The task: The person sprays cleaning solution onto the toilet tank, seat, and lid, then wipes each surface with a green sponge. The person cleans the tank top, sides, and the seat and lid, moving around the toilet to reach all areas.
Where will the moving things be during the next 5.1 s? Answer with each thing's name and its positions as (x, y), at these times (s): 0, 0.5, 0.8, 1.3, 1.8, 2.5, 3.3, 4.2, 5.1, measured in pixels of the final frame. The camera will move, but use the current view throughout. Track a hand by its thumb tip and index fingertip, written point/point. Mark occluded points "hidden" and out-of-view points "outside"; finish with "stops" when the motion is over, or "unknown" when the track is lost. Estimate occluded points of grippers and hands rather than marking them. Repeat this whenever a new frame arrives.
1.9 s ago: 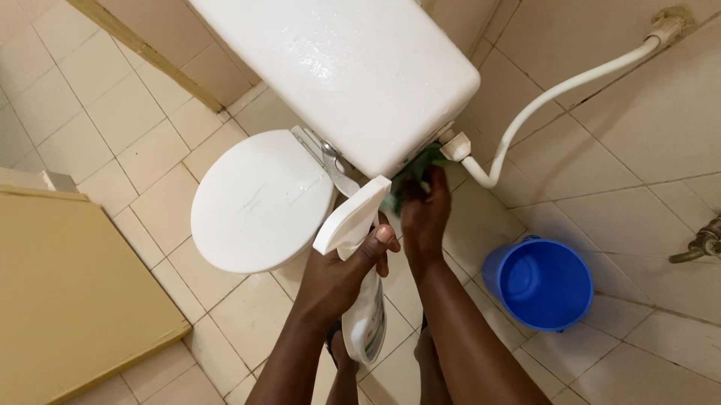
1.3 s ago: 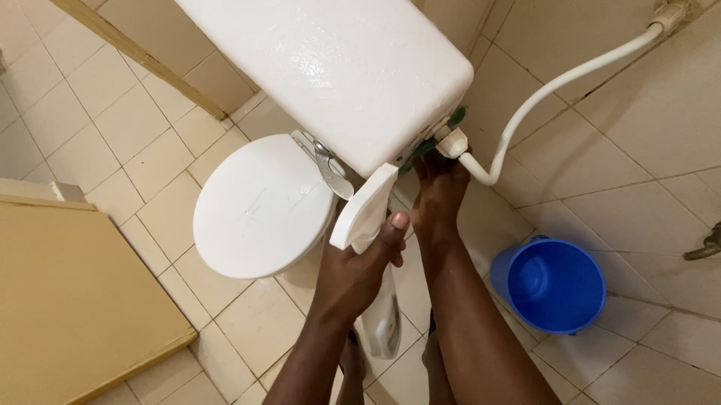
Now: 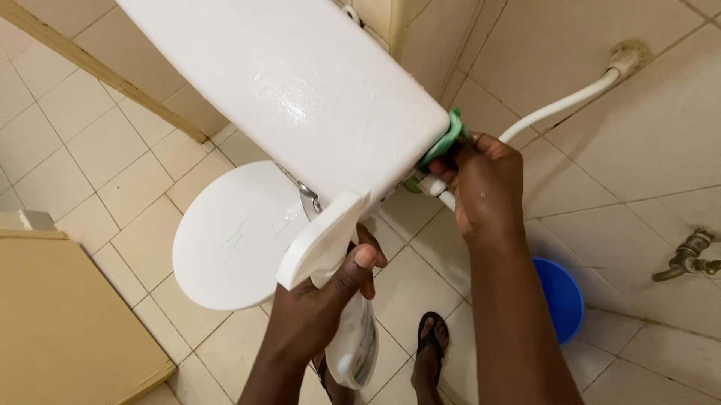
white spray bottle: (344, 301) (374, 307) (384, 302) (375, 314) (358, 306) (328, 330) (323, 337) (374, 312) (408, 305)
green sponge pad: (444, 139) (437, 137) (419, 161) (441, 139) (437, 153) (380, 215) (374, 209) (436, 202) (481, 180)
left hand: (369, 253)/(369, 226) (399, 259)/(393, 243) (404, 256)/(399, 241) (391, 267)/(381, 232) (378, 263)/(374, 240) (340, 280)/(346, 272) (340, 291)/(336, 261) (407, 271)/(400, 232) (454, 263)/(441, 233)
right hand: (457, 142)/(446, 137) (441, 141)/(432, 134) (419, 170)/(408, 164) (436, 150)/(427, 133) (434, 167)/(440, 151) (361, 235)/(374, 213) (385, 199)/(391, 205) (444, 200)/(453, 186) (491, 186)/(474, 183)

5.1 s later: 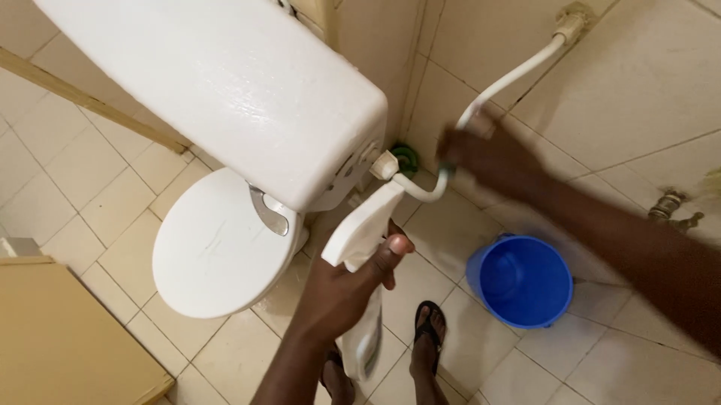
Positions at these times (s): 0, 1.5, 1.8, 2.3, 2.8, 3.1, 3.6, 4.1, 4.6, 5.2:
white spray bottle: (363, 290) (403, 275) (412, 269) (375, 277) (344, 289) (321, 301) (266, 313) (249, 336) (242, 340) (256, 337)
green sponge pad: (446, 161) (493, 101) (471, 124) (435, 161) (400, 196) (450, 202) (410, 179) (346, 133) (343, 201) (381, 185)
left hand: (401, 242)/(396, 215) (432, 221)/(421, 196) (442, 216)/(429, 196) (397, 225)/(389, 206) (355, 233)/(354, 214) (329, 243)/(340, 240) (259, 252)/(275, 232) (255, 271)/(274, 248) (256, 273)/(284, 266) (267, 268)/(288, 276)
right hand: (457, 166)/(439, 165) (515, 96)/(509, 86) (486, 95)/(487, 95) (483, 121)/(482, 117) (405, 210)/(396, 183) (446, 219)/(441, 182) (450, 151)/(429, 147) (365, 137)/(333, 116) (323, 243)/(344, 187) (365, 176)/(369, 163)

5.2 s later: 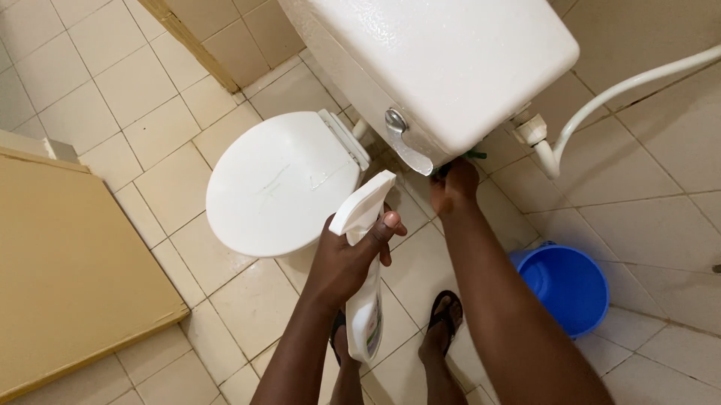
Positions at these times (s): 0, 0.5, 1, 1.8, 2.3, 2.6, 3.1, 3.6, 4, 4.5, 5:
white spray bottle: (363, 272) (322, 266) (246, 294) (234, 264) (249, 254) (215, 261) (226, 246) (220, 249) (218, 260) (198, 251) (194, 247)
green sponge pad: (460, 161) (423, 181) (367, 201) (330, 161) (281, 175) (326, 152) (337, 125) (330, 151) (262, 206) (282, 200) (283, 140)
left hand: (392, 207)/(397, 222) (336, 205)/(346, 225) (240, 226)/(261, 255) (229, 203)/(252, 226) (238, 201)/(260, 224) (213, 203)/(239, 224) (232, 190)/(247, 215) (217, 196)/(234, 222) (212, 208)/(230, 232) (190, 193)/(216, 208) (191, 194)/(209, 219)
right hand: (446, 148)/(452, 136) (435, 176)/(439, 164) (376, 209)/(375, 195) (339, 172)/(327, 153) (276, 212)/(271, 184) (296, 198)/(316, 157) (309, 166)/(328, 131) (318, 183)/(321, 156) (259, 256)/(247, 220) (291, 225)/(269, 208) (260, 181)/(274, 138)

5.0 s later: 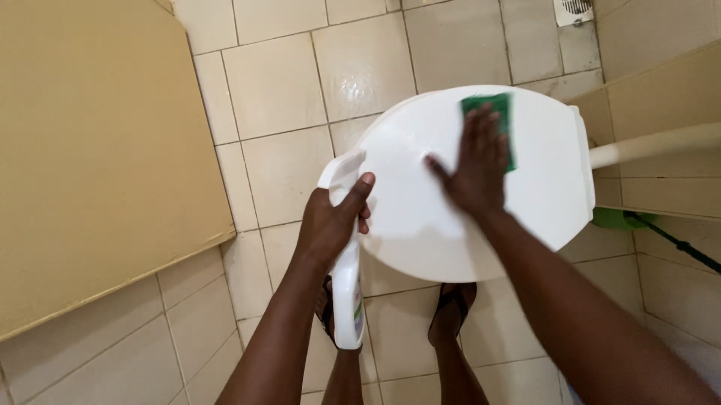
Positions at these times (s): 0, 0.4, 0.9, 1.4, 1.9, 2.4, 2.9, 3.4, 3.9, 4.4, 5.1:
white spray bottle: (346, 252) (336, 253) (324, 264) (342, 249) (401, 252) (405, 254) (366, 273) (331, 290) (333, 281) (359, 276) (407, 260)
green sponge pad: (488, 126) (474, 101) (395, 160) (507, 106) (490, 118) (474, 211) (539, 172) (395, 203) (405, 122) (399, 244) (526, 158)
left hand: (375, 174)/(374, 214) (364, 182)/(363, 216) (338, 187)/(345, 209) (352, 177)/(356, 174) (437, 174)/(429, 211) (446, 179)/(433, 173) (388, 190)/(392, 234) (335, 195)/(355, 227) (328, 193)/(346, 223) (366, 196)/(370, 193) (443, 167)/(447, 204)
right hand: (423, 163)/(472, 113) (409, 127)/(454, 81) (388, 196)/(374, 157) (483, 131)/(494, 109) (472, 135)/(468, 111) (455, 251)/(440, 206) (478, 192)/(526, 150) (355, 243)/(369, 194) (358, 164)/(374, 125) (370, 301)/(363, 245) (465, 180)/(510, 139)

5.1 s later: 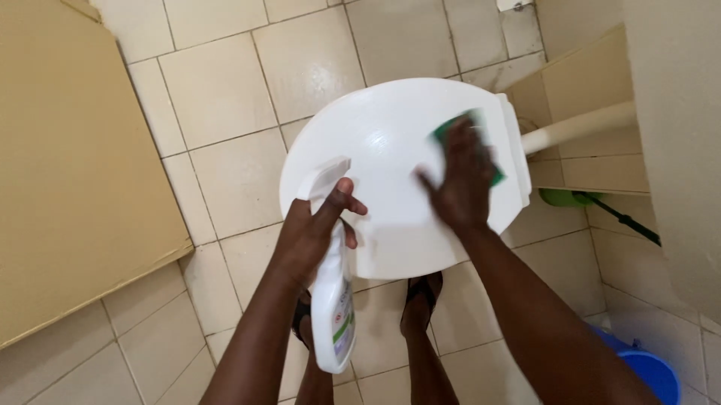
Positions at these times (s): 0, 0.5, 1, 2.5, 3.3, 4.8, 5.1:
white spray bottle: (331, 268) (353, 292) (321, 304) (289, 302) (397, 278) (462, 225) (458, 238)
green sponge pad: (467, 146) (451, 214) (422, 227) (428, 92) (495, 146) (510, 195) (492, 108)
left hand: (356, 169)/(374, 204) (412, 208)/(403, 243) (324, 216)/(341, 248) (280, 217)/(301, 213) (437, 195)/(432, 222) (528, 135)/(500, 186) (520, 155)/(496, 196)
right hand: (411, 173)/(451, 128) (396, 249)/(430, 202) (391, 274)/(397, 219) (374, 107)/(390, 77) (476, 158)/(503, 128) (522, 185)/(522, 191) (510, 97)/(511, 122)

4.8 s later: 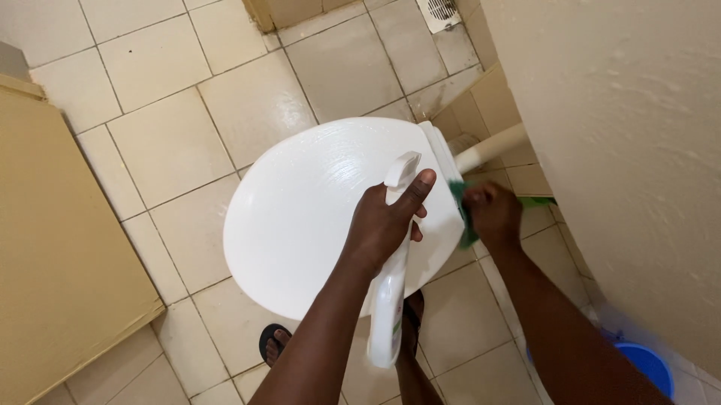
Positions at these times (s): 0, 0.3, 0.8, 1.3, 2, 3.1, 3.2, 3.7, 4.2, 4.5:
white spray bottle: (392, 263) (392, 275) (393, 276) (389, 283) (385, 286) (404, 231) (403, 236) (393, 274) (392, 277) (389, 293)
green sponge pad: (463, 210) (431, 130) (434, 134) (432, 134) (433, 132) (423, 104) (427, 114) (443, 141) (439, 133) (471, 228)
left hand: (434, 170)/(426, 217) (433, 189)/(427, 226) (442, 193)/(431, 225) (430, 199)/(426, 233) (417, 205)/(415, 237) (438, 157)/(437, 166) (439, 160)/(434, 182) (435, 195)/(426, 230) (430, 197)/(422, 231) (426, 212)/(420, 247)
right hand: (473, 199)/(473, 205) (446, 117)/(451, 141) (437, 143)/(443, 139) (448, 131)/(449, 145) (448, 132)/(450, 149) (442, 120)/(439, 113) (444, 127)/(446, 122) (454, 147)/(454, 153) (449, 143)/(453, 148) (472, 228)/(476, 214)

